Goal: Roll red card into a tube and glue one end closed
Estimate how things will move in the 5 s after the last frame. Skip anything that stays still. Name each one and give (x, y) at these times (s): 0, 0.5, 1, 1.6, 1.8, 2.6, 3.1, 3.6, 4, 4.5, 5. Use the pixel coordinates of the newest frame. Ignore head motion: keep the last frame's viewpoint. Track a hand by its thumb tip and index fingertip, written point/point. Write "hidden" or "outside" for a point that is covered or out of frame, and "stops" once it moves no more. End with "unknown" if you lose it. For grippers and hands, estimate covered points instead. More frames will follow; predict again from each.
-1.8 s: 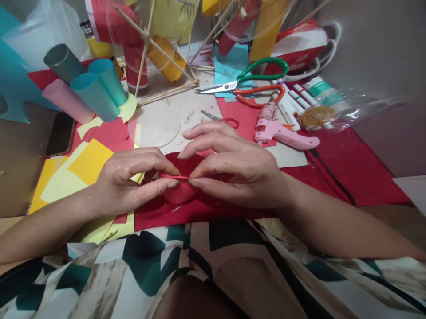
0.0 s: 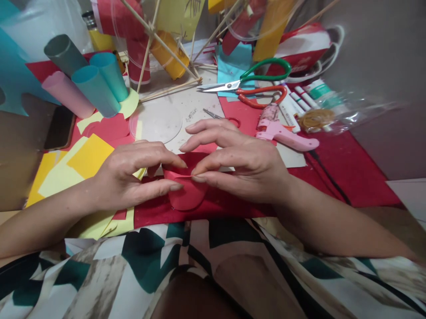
red card tube: (186, 183) (184, 181) (184, 183) (175, 186) (174, 187) (175, 188) (173, 187) (173, 186) (176, 188) stops
left hand: (184, 189)/(184, 176) (183, 189)/(182, 180) (183, 185)/(177, 176) (179, 190)/(183, 181) (180, 192)/(183, 183) (178, 194)/(182, 188) (177, 192)/(182, 188) (180, 189)/(177, 184) (180, 189)/(177, 193) (180, 194)/(185, 193) (179, 190)/(178, 182)
right hand: (193, 178)/(195, 179) (187, 184)/(189, 177) (190, 182)/(195, 181) (188, 189)/(189, 184) (187, 192)/(190, 188) (187, 190)/(189, 191) (187, 188)/(190, 189) (188, 186)/(188, 188) (187, 185)/(187, 189) (188, 189)/(191, 192) (189, 190)/(193, 186)

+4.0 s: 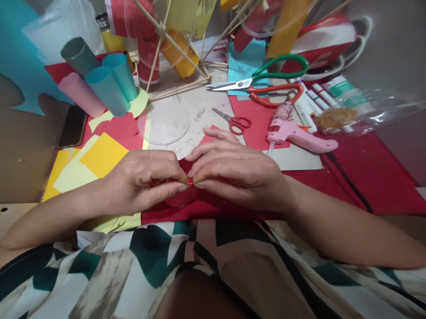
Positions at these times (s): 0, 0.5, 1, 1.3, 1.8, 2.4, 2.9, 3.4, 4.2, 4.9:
left hand: (188, 188)/(186, 191) (189, 193)/(194, 192) (187, 188)/(187, 180) (189, 193)/(187, 178) (185, 185)/(181, 175) (189, 189)/(189, 180) (191, 187)/(191, 181) (191, 184)/(187, 184) (192, 189)/(188, 186) (190, 185)/(185, 190)
right hand: (195, 184)/(196, 188) (197, 188)/(199, 191) (197, 189)/(202, 185) (197, 187)/(199, 187) (203, 185)/(209, 183) (199, 183)/(207, 183) (200, 185)/(207, 185) (200, 185)/(207, 186) (199, 185)/(201, 188) (196, 186)/(198, 185)

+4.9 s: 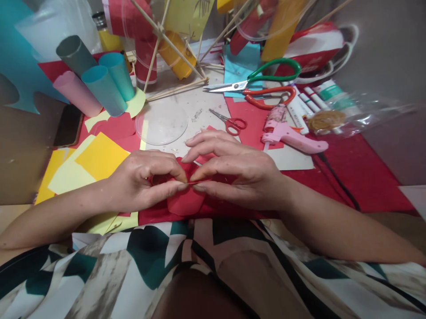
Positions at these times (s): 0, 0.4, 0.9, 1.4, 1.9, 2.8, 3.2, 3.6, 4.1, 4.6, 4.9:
left hand: (188, 185)/(182, 191) (189, 197)/(186, 185) (186, 198)/(181, 190) (188, 193)/(189, 184) (187, 190)/(186, 189) (185, 192)/(187, 174) (187, 187)/(180, 178) (188, 188)/(178, 183) (188, 183)/(183, 180) (189, 182)/(186, 177) (189, 182)/(187, 180)

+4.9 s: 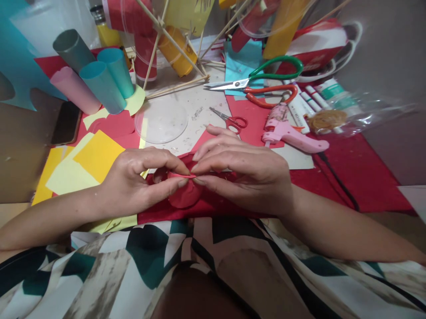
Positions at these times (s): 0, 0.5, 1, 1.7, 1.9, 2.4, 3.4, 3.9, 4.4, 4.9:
red card tube: (186, 185) (187, 185) (183, 184) (184, 184) (184, 184) (186, 179) (185, 157) (197, 129) (177, 114) (184, 146)
left hand: (189, 181)/(187, 179) (189, 181)/(185, 178) (191, 183)/(184, 179) (188, 180)/(183, 184) (188, 181)/(185, 186) (181, 182)/(186, 162) (176, 161)/(181, 130) (169, 130)/(171, 136) (158, 136)/(160, 133) (191, 172)/(193, 160)
right hand: (193, 179)/(194, 179) (194, 178)/(199, 182) (192, 180)/(200, 182) (194, 179)/(193, 183) (191, 182)/(193, 183) (199, 173)/(206, 179) (201, 173)/(202, 178) (216, 149)/(214, 152) (281, 77)/(235, 77) (233, 100)/(192, 114)

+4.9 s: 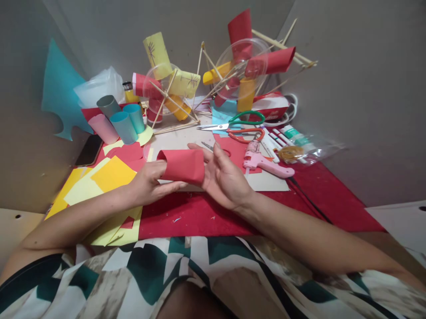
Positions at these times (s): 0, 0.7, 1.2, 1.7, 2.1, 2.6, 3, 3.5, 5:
red card tube: (182, 167) (186, 157) (210, 153) (209, 156) (215, 148) (194, 176) (194, 174) (194, 173) (196, 185)
left hand: (186, 185)/(188, 177) (194, 171)/(190, 163) (217, 176)/(202, 167) (211, 192)/(220, 165) (187, 154)/(181, 129) (197, 194)/(197, 151) (196, 194)/(195, 155) (196, 194)/(196, 156) (193, 174)/(192, 172)
right hand: (212, 139)/(188, 146) (218, 134)/(194, 144) (231, 126)/(210, 139) (217, 136)/(210, 140) (232, 131)/(226, 119) (194, 171)/(187, 147) (231, 136)/(216, 130) (201, 156)/(199, 156) (196, 172)/(194, 177)

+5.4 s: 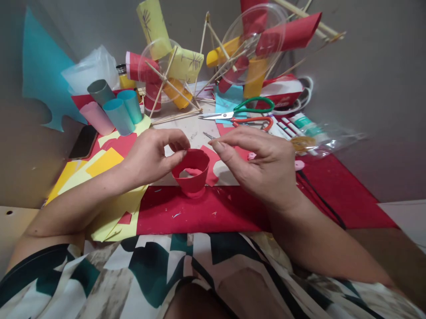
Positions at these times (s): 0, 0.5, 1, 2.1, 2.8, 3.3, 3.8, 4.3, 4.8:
red card tube: (191, 173) (193, 177) (195, 180) (196, 177) (195, 176) (196, 178) (193, 170) (195, 175) (188, 193)
left hand: (186, 153)/(189, 156) (187, 162)/(192, 164) (190, 165)/(193, 169) (188, 160)/(184, 165) (189, 158)/(182, 165) (192, 160)/(186, 166) (191, 152)/(181, 159) (198, 158)/(190, 159) (194, 165)/(192, 169)
right hand: (212, 147)/(206, 154) (203, 161)/(198, 166) (205, 160)/(202, 166) (201, 162)/(196, 163) (200, 162)/(196, 161) (200, 163)/(196, 166) (201, 159)/(198, 156) (202, 159)/(199, 161) (217, 150)/(209, 150)

